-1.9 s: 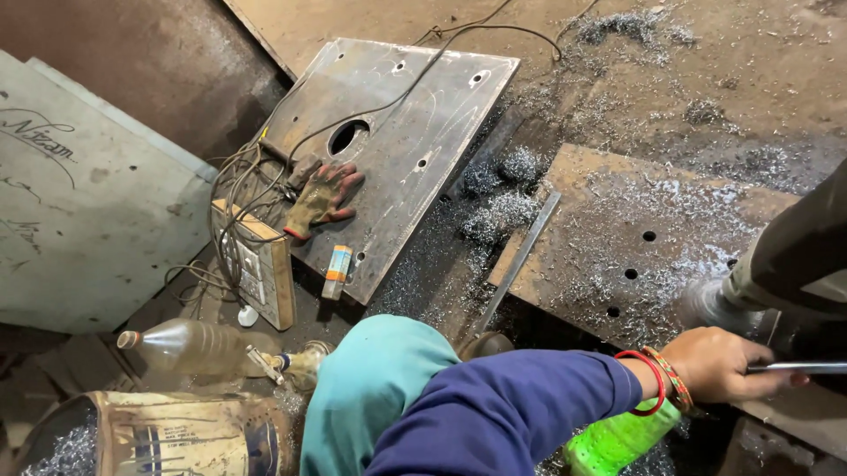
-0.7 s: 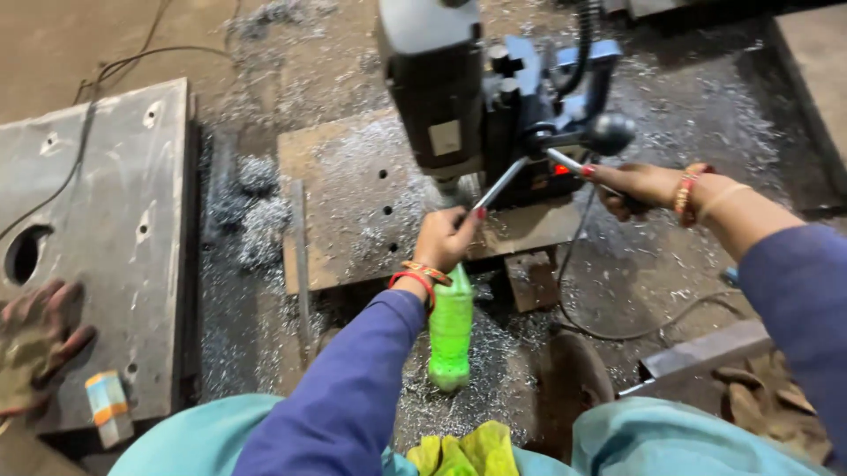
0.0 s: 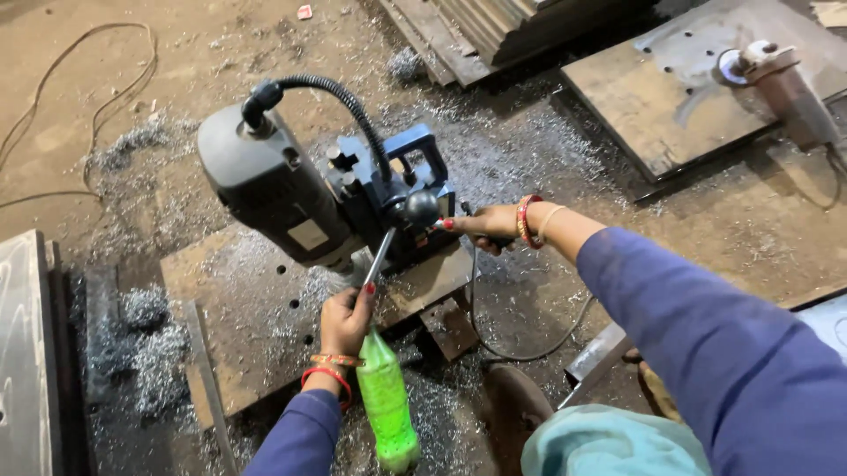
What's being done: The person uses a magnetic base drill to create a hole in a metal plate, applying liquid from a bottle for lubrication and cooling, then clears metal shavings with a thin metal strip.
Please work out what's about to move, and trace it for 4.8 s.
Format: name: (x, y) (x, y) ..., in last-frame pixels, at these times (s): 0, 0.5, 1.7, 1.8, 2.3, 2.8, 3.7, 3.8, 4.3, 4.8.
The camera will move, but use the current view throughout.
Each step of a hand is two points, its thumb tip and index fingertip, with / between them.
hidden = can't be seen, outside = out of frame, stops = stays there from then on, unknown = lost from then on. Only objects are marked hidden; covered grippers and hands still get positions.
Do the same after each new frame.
three-spoke drill feed handle: (401, 218) (399, 218) (393, 222) (385, 232) (414, 224) (406, 222) (393, 216) (394, 219) (398, 219) (410, 203)
left hand: (369, 287)/(369, 308) (372, 285)/(373, 308) (359, 286)/(356, 308) (349, 294)/(338, 315) (392, 223)/(369, 208) (552, 224)/(552, 221) (419, 292)/(424, 250) (417, 294)/(423, 251) (432, 284)/(428, 245) (360, 398)/(349, 382)
right hand: (443, 226)/(490, 247) (451, 224)/(492, 242) (421, 215)/(407, 197) (419, 212)/(414, 197) (490, 223)/(503, 211) (497, 347)/(496, 333) (463, 224)/(485, 211) (466, 225)/(487, 212) (471, 225)/(494, 212) (458, 208)/(482, 206)

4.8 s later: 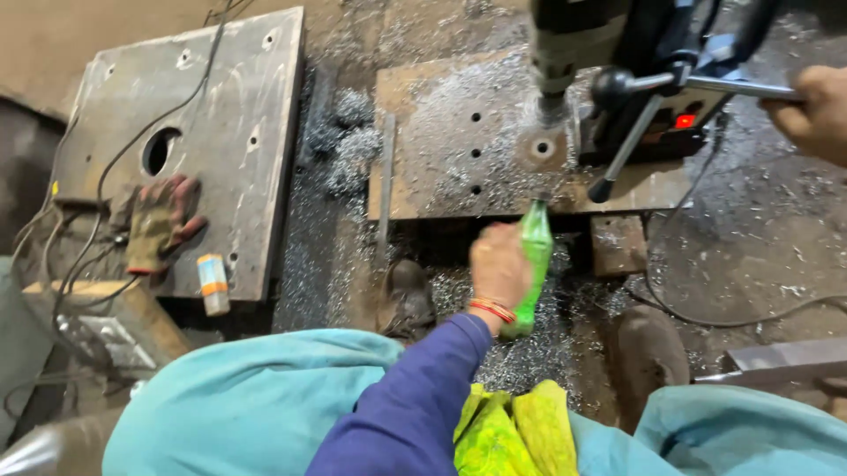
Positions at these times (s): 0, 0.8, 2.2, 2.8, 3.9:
thin metal strip: (386, 181) (412, 177) (416, 172) (514, 139) (544, 180)
left hand: (518, 254)/(516, 236) (419, 219)/(421, 229) (436, 236)/(446, 242) (527, 228)/(529, 220) (566, 241)/(571, 238)
right hand: (744, 101)/(778, 109) (760, 97)/(795, 105) (743, 108)/(812, 119) (757, 109)/(823, 123) (751, 104)/(816, 116)

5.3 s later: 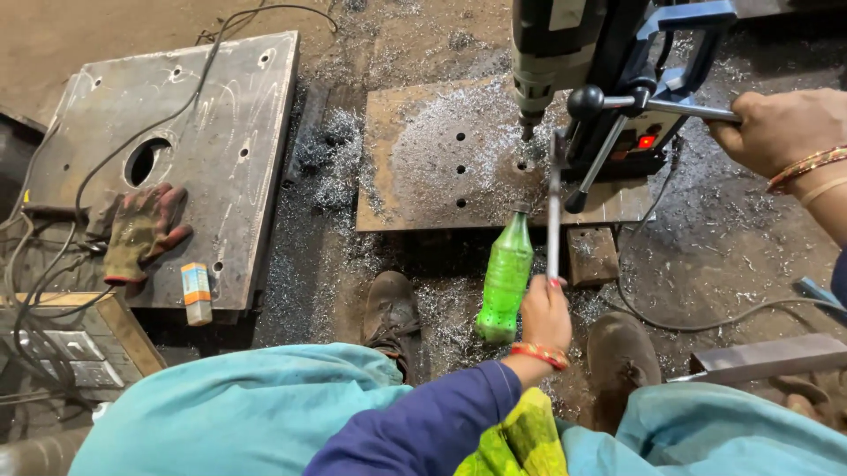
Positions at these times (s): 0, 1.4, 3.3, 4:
thin metal strip: (553, 209) (434, 207) (459, 181) (349, 206)
left hand: (552, 283)/(560, 286) (469, 248)/(478, 255) (462, 239)/(463, 247) (358, 253)/(355, 257)
right hand: (710, 124)/(754, 136) (716, 121)/(753, 136) (685, 107)/(711, 121) (695, 116)/(722, 128)

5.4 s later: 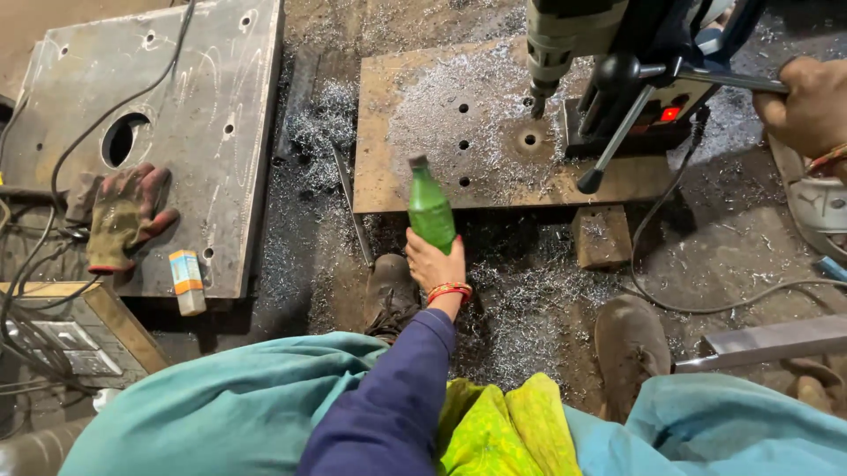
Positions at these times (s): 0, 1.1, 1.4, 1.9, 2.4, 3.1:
left hand: (457, 236)/(405, 230) (505, 176)/(521, 142) (514, 174)/(525, 163) (556, 167)/(549, 177) (661, 179)/(666, 165) (706, 201)/(700, 181)
right hand: (760, 86)/(788, 103) (767, 84)/(807, 96) (767, 83)/(811, 95) (758, 89)/(814, 96) (763, 80)/(813, 94) (763, 80)/(824, 96)

